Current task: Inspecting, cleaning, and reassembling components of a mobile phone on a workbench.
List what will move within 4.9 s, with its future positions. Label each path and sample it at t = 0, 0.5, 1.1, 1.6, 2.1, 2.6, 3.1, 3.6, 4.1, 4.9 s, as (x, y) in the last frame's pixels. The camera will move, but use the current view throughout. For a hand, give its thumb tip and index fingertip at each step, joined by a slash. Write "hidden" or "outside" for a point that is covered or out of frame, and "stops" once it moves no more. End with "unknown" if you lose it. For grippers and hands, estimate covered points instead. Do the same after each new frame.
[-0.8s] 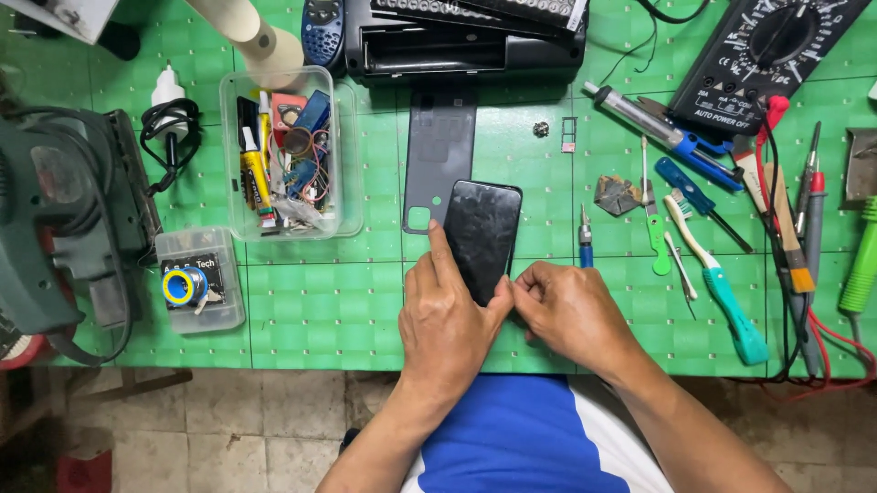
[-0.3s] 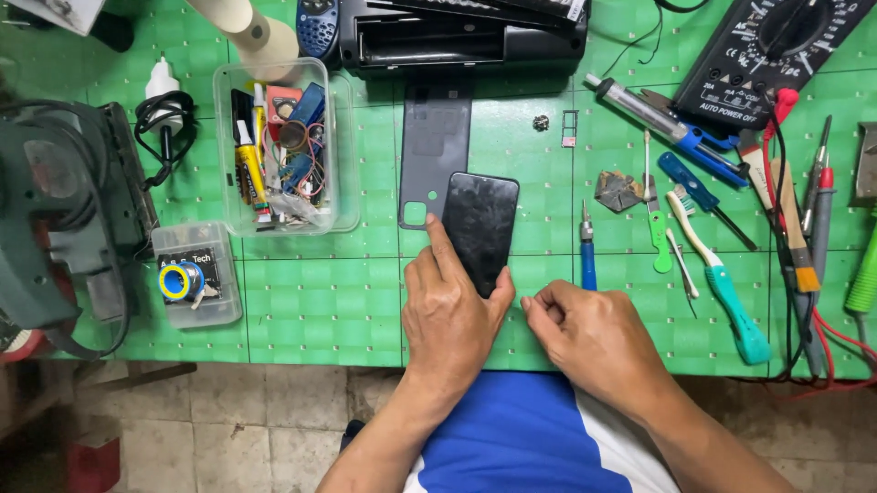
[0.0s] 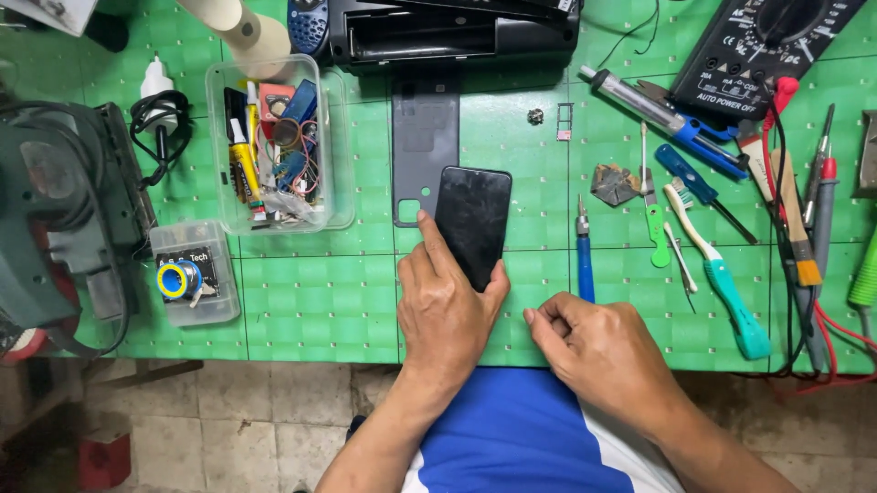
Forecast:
black smartphone: (470, 236) (471, 235) (471, 236) (471, 236) (476, 245) (493, 256) (505, 266) (509, 277) (500, 291) (497, 296)
left hand: (496, 259)/(421, 215) (498, 259)/(422, 217) (501, 258)/(425, 222) (503, 264)/(429, 222) (470, 262)/(430, 230) (439, 274)/(439, 247) (444, 279)/(450, 255) (437, 272)/(426, 251) (447, 262)/(432, 240) (440, 263)/(435, 252)
right hand: (532, 316)/(546, 338) (526, 317)/(538, 339) (507, 306)/(501, 274) (511, 307)/(506, 272) (502, 310)/(506, 272) (485, 318)/(536, 267) (492, 320)/(553, 266) (516, 329)/(557, 268) (529, 337)/(543, 272) (531, 339)/(534, 268)

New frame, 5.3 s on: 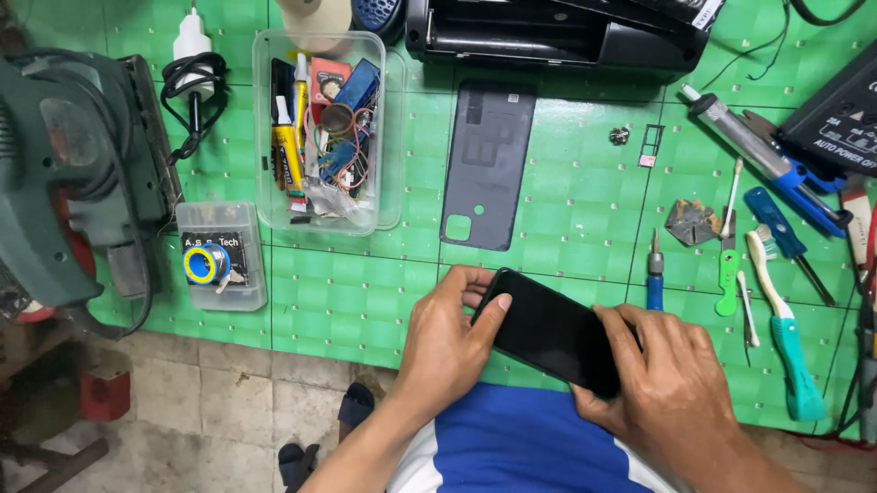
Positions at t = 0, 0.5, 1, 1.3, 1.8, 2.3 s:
black smartphone: (551, 334) (551, 335) (549, 336) (555, 352) (552, 357) (549, 340)
left hand: (503, 296)/(494, 282) (498, 296)/(513, 281) (491, 299)/(500, 283) (486, 300)/(497, 286) (492, 301)/(506, 289) (491, 283)/(504, 269)
right hand: (583, 374)/(599, 309) (580, 372)/(598, 311) (569, 381)/(597, 312) (621, 378)/(618, 329) (636, 376)/(614, 360) (630, 361)/(607, 352)

